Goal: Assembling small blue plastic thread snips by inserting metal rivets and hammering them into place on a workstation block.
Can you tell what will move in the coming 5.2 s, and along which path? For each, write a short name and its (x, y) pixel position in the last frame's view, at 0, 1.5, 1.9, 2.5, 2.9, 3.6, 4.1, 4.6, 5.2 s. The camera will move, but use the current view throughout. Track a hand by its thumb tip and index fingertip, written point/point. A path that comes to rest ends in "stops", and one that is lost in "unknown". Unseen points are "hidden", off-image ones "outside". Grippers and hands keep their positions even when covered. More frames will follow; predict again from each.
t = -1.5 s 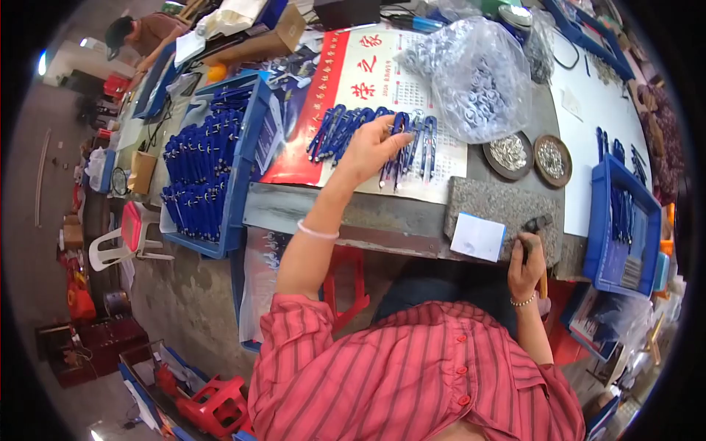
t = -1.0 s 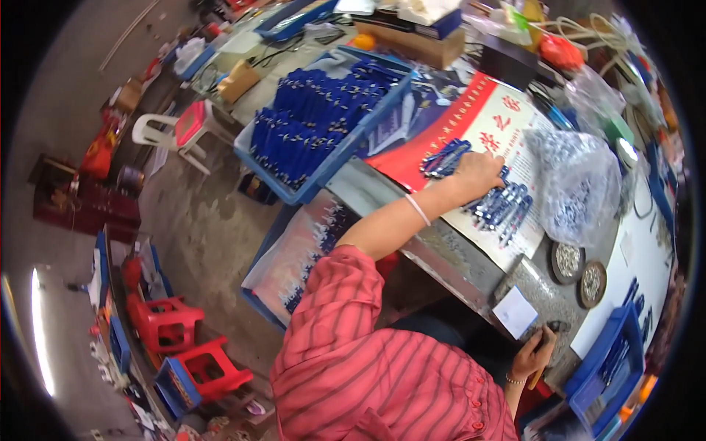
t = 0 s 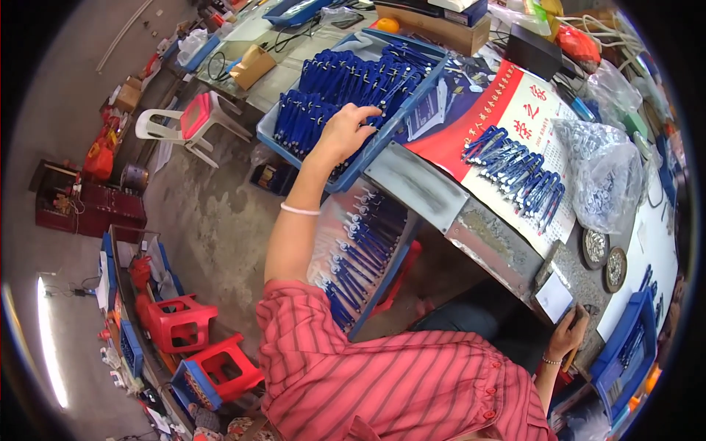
blue plastic thread snips: hidden (334, 109) (533, 321) (536, 335) (534, 330) (531, 331) stops
left hand: (369, 128)/(374, 112) (340, 115)/(333, 104) (542, 314)/(547, 300) (535, 341)/(534, 338) (538, 331)/(535, 330) (537, 332)/(533, 329) (537, 331)/(532, 329) (536, 329)/(529, 329) (537, 328)/(526, 331)
right hand: (575, 311)/(579, 306) (571, 311)/(575, 306) (508, 335)/(514, 321) (525, 350)/(521, 354) (527, 344)/(522, 349) (523, 344)/(519, 352) stops

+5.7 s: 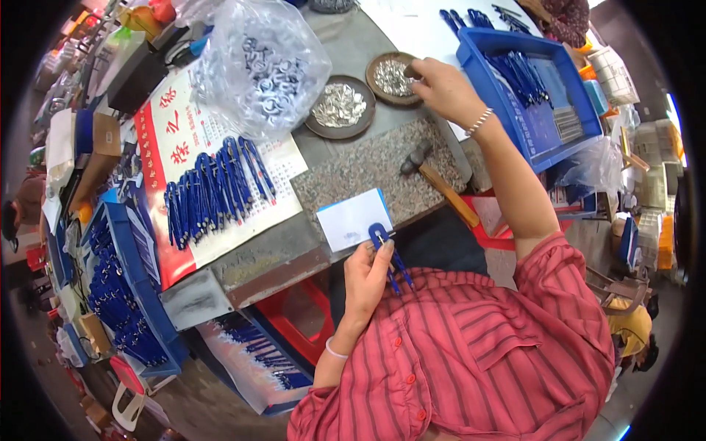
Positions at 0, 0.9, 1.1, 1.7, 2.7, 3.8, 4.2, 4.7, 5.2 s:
right hand: (414, 85)/(417, 75) (409, 60)/(413, 68) (422, 75)/(418, 81) (413, 181)/(410, 177) (394, 215)/(398, 211) (389, 229)/(385, 220) stops

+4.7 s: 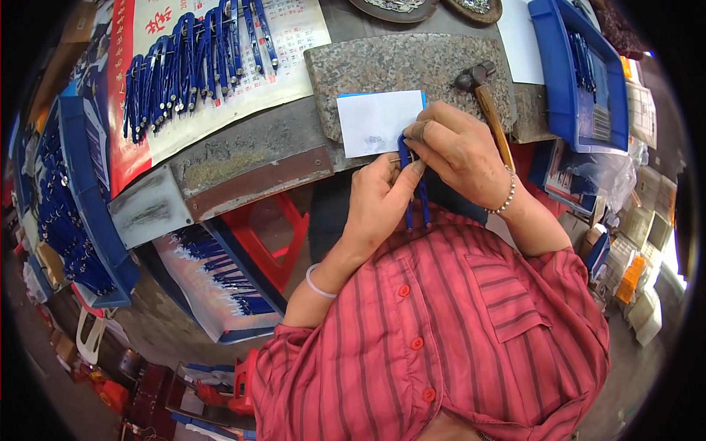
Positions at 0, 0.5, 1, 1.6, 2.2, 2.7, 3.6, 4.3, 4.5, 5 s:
small hammer with wooden handle: (487, 106) (487, 106) (492, 109) (471, 172) (472, 155) (481, 143) (487, 105) (480, 110) stops
blue plastic thread snips: (414, 178) (413, 179) (409, 176) (410, 175) (411, 170) (409, 176) (420, 204) (139, 95) (154, 84) hidden
left hand: (418, 163)/(408, 175) (417, 164)/(409, 173) (416, 162)/(410, 170) (418, 159)/(409, 166) (414, 161)/(405, 176) (414, 160)/(408, 170) (433, 188)/(426, 187) (148, 78)/(150, 67) (162, 69)/(150, 53) (74, 176)/(71, 173)
right hand: (416, 145)/(418, 136) (417, 143)/(419, 134) (505, 145)/(509, 114) (475, 194)/(474, 162) (474, 192)/(479, 153) (481, 168)/(486, 132) (428, 152)/(415, 138) (442, 112)/(440, 106) (446, 108)/(445, 102) (450, 104)/(446, 98)

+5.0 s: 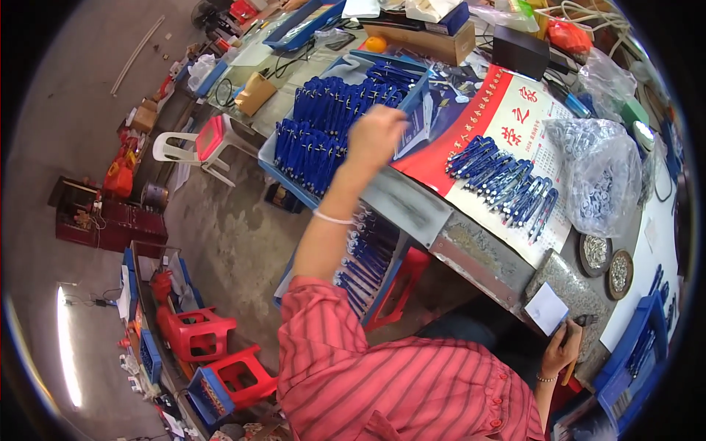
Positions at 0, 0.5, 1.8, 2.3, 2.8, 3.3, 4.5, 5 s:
blue plastic thread snips: hidden (305, 148) (441, 273) (542, 353) (529, 354) (524, 349) stops
left hand: (404, 126)/(400, 119) (312, 146)/(309, 133) (433, 243)/(433, 228) (547, 349)/(553, 338) (529, 356)/(529, 354) (526, 349)/(528, 343) (530, 342)/(525, 343) (530, 342)/(521, 344)
right hand: (567, 327)/(568, 322) (568, 324)/(570, 319) (556, 335)/(563, 325) (522, 365)/(524, 358) (519, 363)/(513, 364) (515, 358)/(509, 363) stops

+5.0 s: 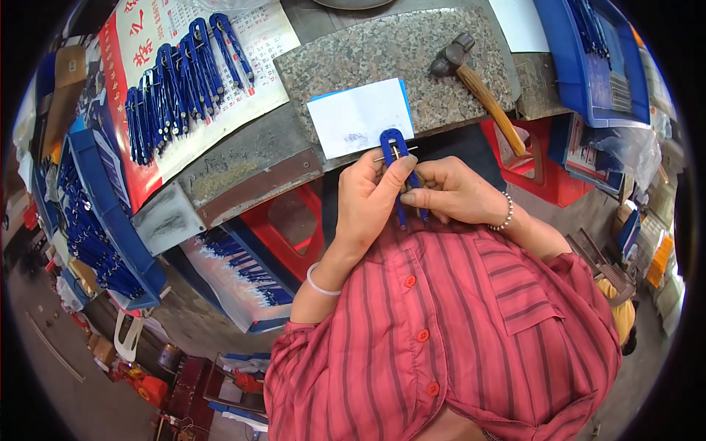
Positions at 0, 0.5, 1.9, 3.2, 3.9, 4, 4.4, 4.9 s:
right hand: (403, 199)/(422, 205) (403, 199)/(424, 203) (443, 177)/(458, 170) (475, 114)/(474, 108) outside outside outside (475, 39)/(456, 36)

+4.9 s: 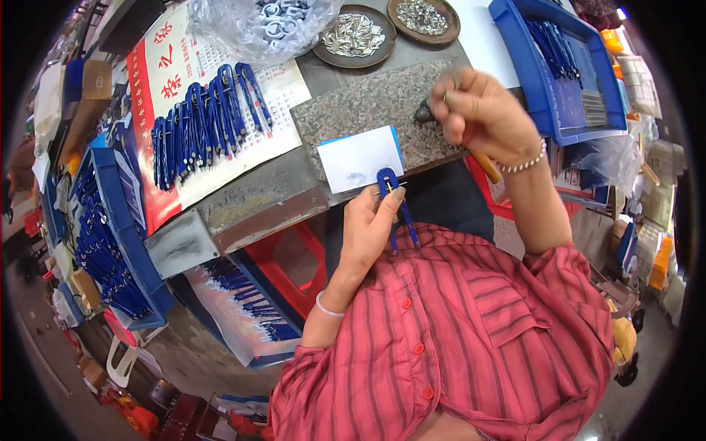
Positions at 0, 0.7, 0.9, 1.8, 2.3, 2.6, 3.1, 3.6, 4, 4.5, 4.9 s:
right hand: (448, 89)/(434, 88) (431, 135)/(420, 146) (428, 144)/(418, 147) (431, 171)/(424, 166) (426, 181)/(420, 178) (431, 192)/(425, 192) (429, 181)/(417, 176) (422, 200)/(428, 203) (411, 227)/(421, 222) stops

